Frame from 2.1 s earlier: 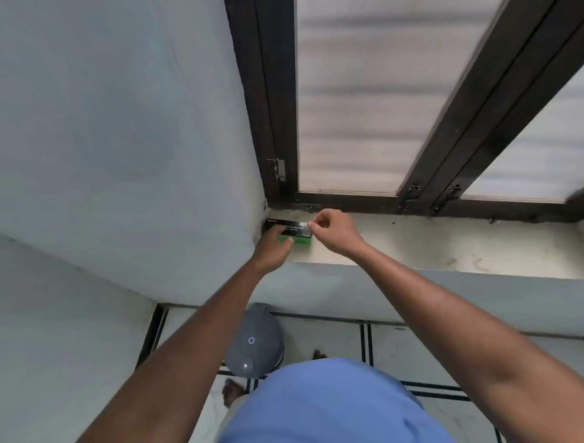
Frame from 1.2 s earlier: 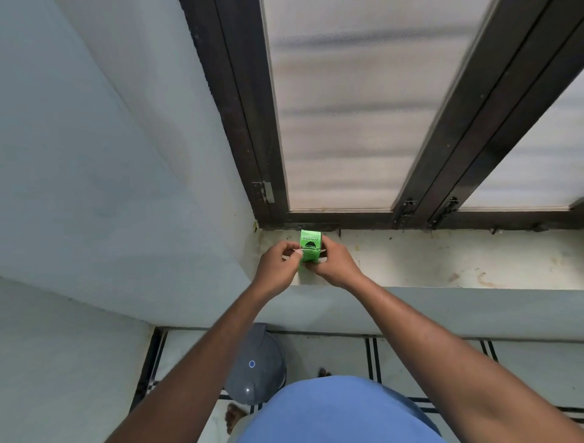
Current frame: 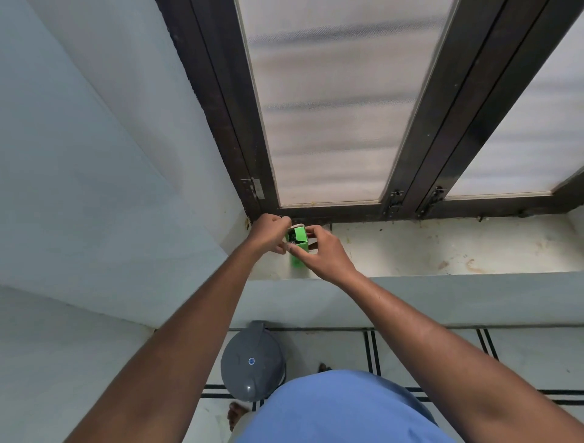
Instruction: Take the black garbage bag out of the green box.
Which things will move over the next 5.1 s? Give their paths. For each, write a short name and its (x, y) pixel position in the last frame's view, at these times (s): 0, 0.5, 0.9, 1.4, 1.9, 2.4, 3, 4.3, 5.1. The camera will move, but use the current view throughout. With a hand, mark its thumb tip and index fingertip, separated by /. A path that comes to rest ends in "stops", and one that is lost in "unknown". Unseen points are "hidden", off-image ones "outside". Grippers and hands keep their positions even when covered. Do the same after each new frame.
green and black cardboard box: (298, 243) (301, 243) (299, 245) (302, 243) (305, 248) (297, 240) (281, 236) hidden hidden
roll of black garbage bags: hidden (299, 235) (298, 239) (299, 237) (299, 237) (275, 204) (293, 209) (279, 230) (280, 234)
left hand: (286, 223)/(290, 232) (286, 233)/(291, 235) (285, 239)/(290, 241) (295, 238)/(291, 230) (298, 240)/(300, 232) (274, 193)/(261, 176) (283, 181)/(269, 186) (286, 208)/(295, 216) (288, 211)/(300, 214)
right hand: (287, 245)/(303, 229) (305, 225)/(311, 216) (307, 232)/(302, 230) (293, 250)/(299, 231) (293, 253)/(300, 230) (296, 252)/(302, 227) (285, 222)/(285, 212) (297, 204)/(307, 189) (302, 210)/(311, 200)

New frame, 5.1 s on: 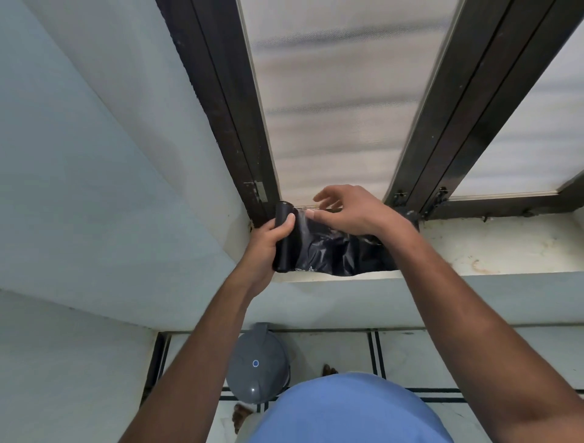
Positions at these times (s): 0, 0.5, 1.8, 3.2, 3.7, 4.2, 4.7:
roll of black garbage bags: (284, 237) (276, 249) (285, 237) (281, 237) (283, 238) (282, 235) (285, 223)
single black garbage bag: (347, 251) (343, 247) (344, 250) (348, 252) (353, 247) (354, 249) (369, 254)
left hand: (292, 214)/(304, 217) (268, 216)/(285, 224) (275, 207)/(293, 214) (282, 214)/(292, 216) (285, 217)/(289, 218) (286, 217)/(291, 218) (287, 209)/(294, 206)
right hand: (306, 213)/(315, 203) (313, 222)/(328, 221) (297, 216)/(309, 206) (300, 225)/(319, 216) (303, 227)/(317, 231) (304, 226)/(314, 232) (323, 222)/(333, 231)

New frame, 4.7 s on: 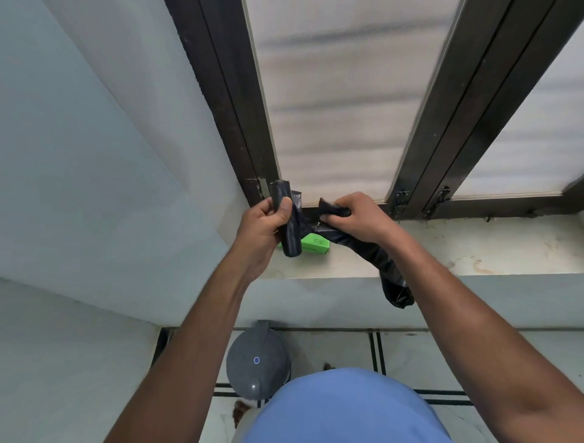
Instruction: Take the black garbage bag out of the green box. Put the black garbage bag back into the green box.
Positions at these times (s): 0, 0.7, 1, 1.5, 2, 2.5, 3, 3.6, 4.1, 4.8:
green and black cardboard box: (313, 243) (313, 243) (313, 243) (313, 243) (313, 243) (313, 243) (287, 236) (292, 238) (299, 242) (306, 228)
roll of black garbage bags: (287, 219) (280, 222) (291, 236) (298, 247) (302, 239) (296, 245) (265, 271) (263, 235) (291, 233) (305, 227)
single black garbage bag: (370, 250) (389, 262) (358, 244) (371, 243) (376, 236) stops
left hand: (289, 205)/(297, 202) (277, 193)/(291, 211) (290, 212)/(299, 223) (297, 230)/(301, 231) (302, 237)/(302, 227) (302, 254)/(301, 227) (264, 265)/(265, 262) (261, 226)/(264, 221) (277, 237)/(285, 222) (289, 248)/(294, 243)
right hand: (325, 219)/(335, 228) (344, 208)/(351, 216) (337, 213)/(347, 188) (354, 257)/(364, 244) (313, 254)/(317, 238) (304, 248)/(306, 235) (293, 246)/(281, 211) (284, 239)/(290, 218) (287, 245)/(294, 223) (292, 234)/(310, 217)

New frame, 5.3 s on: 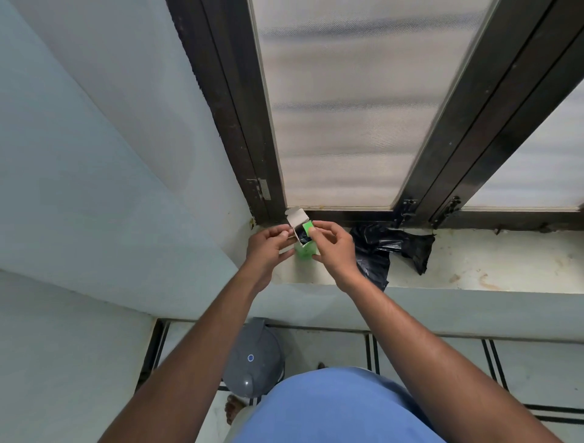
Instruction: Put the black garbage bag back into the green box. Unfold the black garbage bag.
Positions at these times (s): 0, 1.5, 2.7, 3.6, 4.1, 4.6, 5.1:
green and black cardboard box: (304, 237) (314, 239) (287, 246) stops
single black garbage bag: (381, 247) (381, 247) (381, 247) (350, 284) (292, 288) (213, 330) (190, 427)
left hand: (286, 236)/(290, 231) (320, 249)/(292, 219) (295, 281)/(297, 284) (298, 272)/(300, 277) (238, 259)/(250, 278) (210, 299)/(218, 310) (193, 395)/(204, 394)
right hand: (311, 227)/(310, 226) (311, 245)/(318, 226) (315, 261)/(321, 259) (327, 253)/(316, 275) (277, 285)/(284, 305) (215, 353)/(244, 324) (225, 400)/(231, 392)

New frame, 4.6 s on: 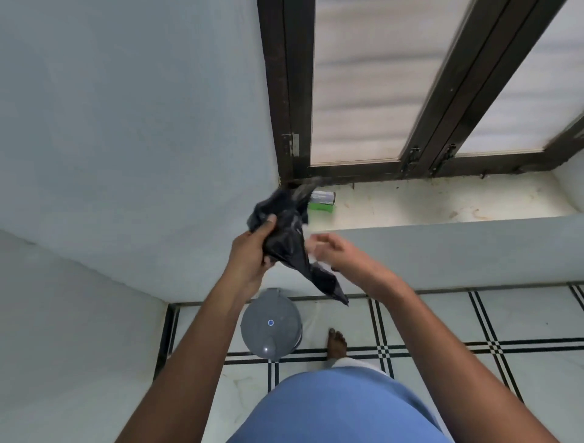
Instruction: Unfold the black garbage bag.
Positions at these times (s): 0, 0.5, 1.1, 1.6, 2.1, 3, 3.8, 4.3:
single black garbage bag: (289, 236) (285, 303) (286, 347) (290, 315) (377, 292) (350, 308) (350, 309) (334, 296)
left hand: (276, 221)/(281, 231) (283, 282)/(281, 294) (268, 312)/(270, 327) (281, 276)/(282, 300) (329, 293)/(328, 291) (328, 287)/(332, 287) (361, 346)/(332, 288) (312, 277)/(312, 286)
right hand: (304, 240)/(304, 240) (303, 292)/(301, 293) (283, 318)/(326, 300) (289, 327)/(297, 334) (340, 296)/(332, 304) (357, 272)/(358, 266) (341, 277)/(339, 295) (326, 299)/(332, 288)

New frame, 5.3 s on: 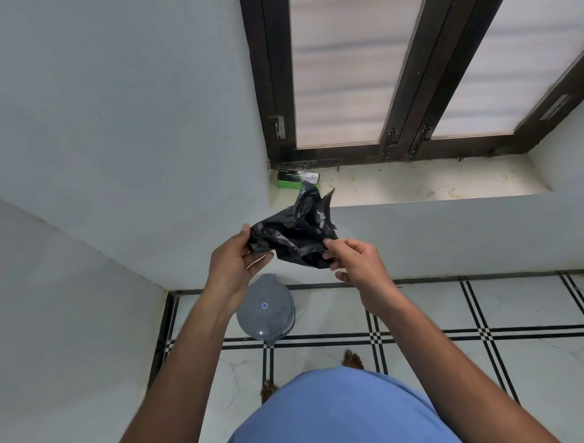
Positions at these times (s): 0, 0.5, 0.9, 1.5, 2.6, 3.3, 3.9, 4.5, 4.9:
single black garbage bag: (297, 233) (283, 248) (297, 242) (296, 265) (287, 288) (291, 293) (265, 210) (270, 244) (282, 338)
left hand: (249, 228)/(263, 234) (216, 227)/(230, 230) (259, 250)/(265, 242) (231, 243)/(248, 237) (272, 243)/(280, 245) (231, 261)/(245, 262) (205, 216)/(183, 181) (210, 227)/(217, 216) (243, 303)/(236, 311)
right hand: (325, 240)/(325, 251) (339, 262)/(337, 268) (356, 238)/(345, 239) (324, 264)/(337, 257) (294, 271)/(294, 250) (343, 243)/(338, 255) (337, 204)/(325, 187) (328, 212)/(325, 215) (324, 320)/(329, 320)

